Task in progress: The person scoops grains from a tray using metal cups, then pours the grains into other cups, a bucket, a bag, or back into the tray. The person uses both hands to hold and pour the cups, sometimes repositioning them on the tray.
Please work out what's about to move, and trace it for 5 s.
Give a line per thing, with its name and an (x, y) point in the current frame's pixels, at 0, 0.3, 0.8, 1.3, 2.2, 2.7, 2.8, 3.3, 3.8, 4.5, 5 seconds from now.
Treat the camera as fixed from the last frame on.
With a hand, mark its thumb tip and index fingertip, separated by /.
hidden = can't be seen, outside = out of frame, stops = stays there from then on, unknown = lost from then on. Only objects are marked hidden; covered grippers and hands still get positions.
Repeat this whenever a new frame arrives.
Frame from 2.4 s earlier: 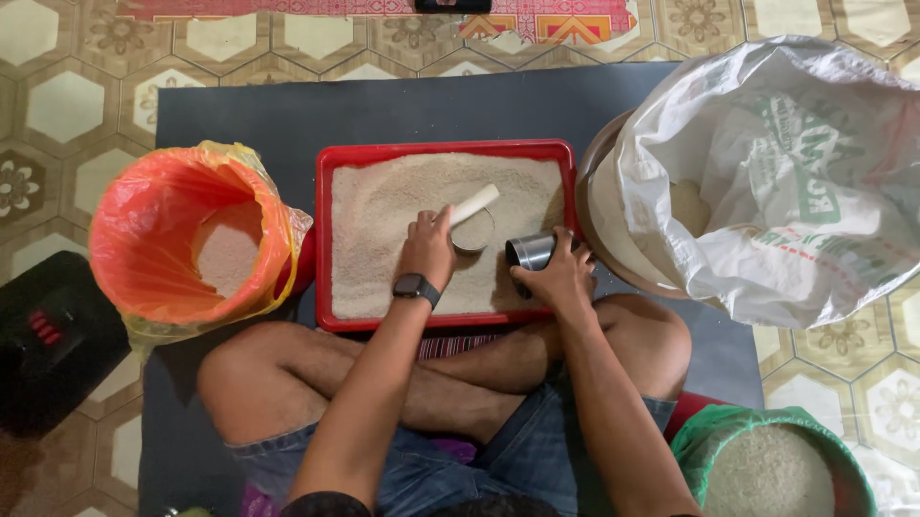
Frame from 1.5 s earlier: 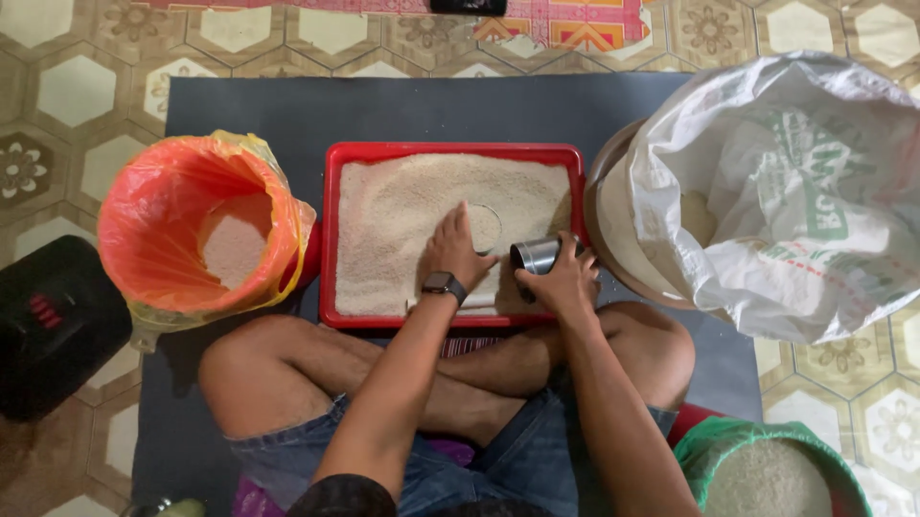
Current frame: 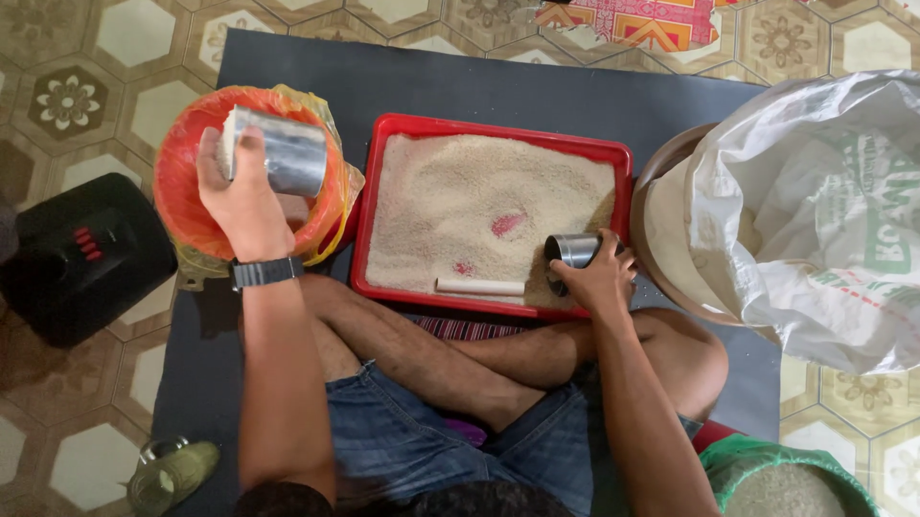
small steel cup: (276, 152) (264, 151) (257, 153) (253, 151) (268, 150) (274, 153) (282, 156) (433, 223) (446, 246) (445, 244) (462, 241)
large steel cup with sticker: (574, 257) (573, 256) (573, 255) (572, 256) (573, 257) (573, 257) (571, 257) (573, 250) (538, 177) (444, 162) (554, 192)
left hand: (254, 121)/(211, 124) (225, 119)/(198, 130) (209, 141)/(224, 130) (202, 138)/(223, 129) (219, 140)/(237, 127) (238, 140)/(239, 127) (246, 124)/(224, 130) (435, 195)/(400, 197) (439, 223)/(420, 233) (434, 213)/(422, 222) (491, 257)/(437, 211)
right hand: (552, 260)/(601, 233) (551, 260)/(600, 232) (554, 265)/(603, 228) (554, 266)/(604, 229) (555, 267)/(603, 231) (550, 267)/(604, 230) (546, 263)/(598, 234) (549, 270)/(599, 225) (528, 222)/(569, 139) (469, 209)/(434, 126) (534, 223)/(592, 166)

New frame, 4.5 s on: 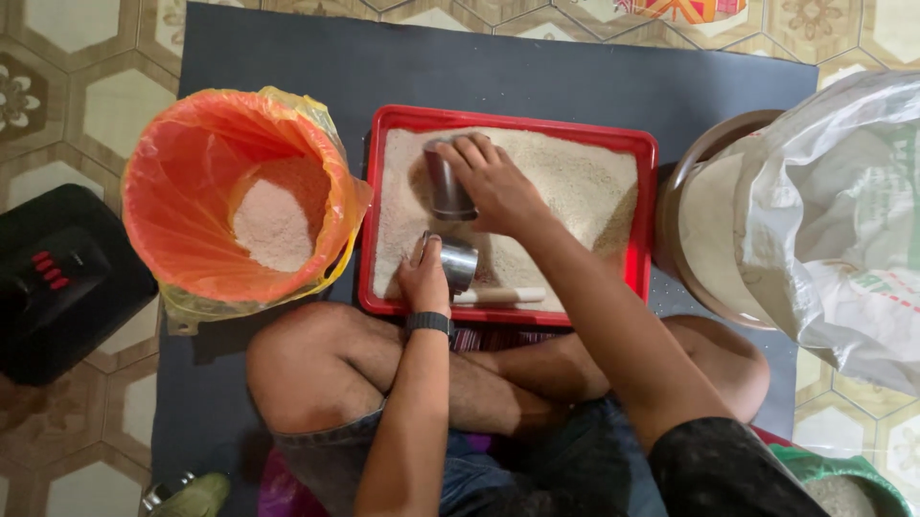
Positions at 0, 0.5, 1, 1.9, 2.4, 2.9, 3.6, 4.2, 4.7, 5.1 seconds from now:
small steel cup: (451, 264) (471, 262) (504, 249) (443, 256) (474, 238) (499, 223) (528, 238) stops
large steel cup with sticker: (451, 180) (570, 214) (579, 231) (531, 239) (529, 246) (614, 218) stops
left hand: (443, 235)/(426, 240) (501, 279)/(445, 232) (522, 269)/(469, 228) (467, 272)/(407, 237) (512, 248)/(427, 219) (499, 236)/(494, 208) (529, 302)/(535, 259) stops
right hand: (477, 228)/(442, 142) (548, 246)/(609, 187) (542, 259)/(601, 211) (509, 276)/(552, 218) (509, 260)/(552, 230) (622, 239)/(638, 219) (593, 244)/(666, 212) (575, 251)/(665, 210) (566, 253)/(659, 208) (564, 254)/(660, 206)

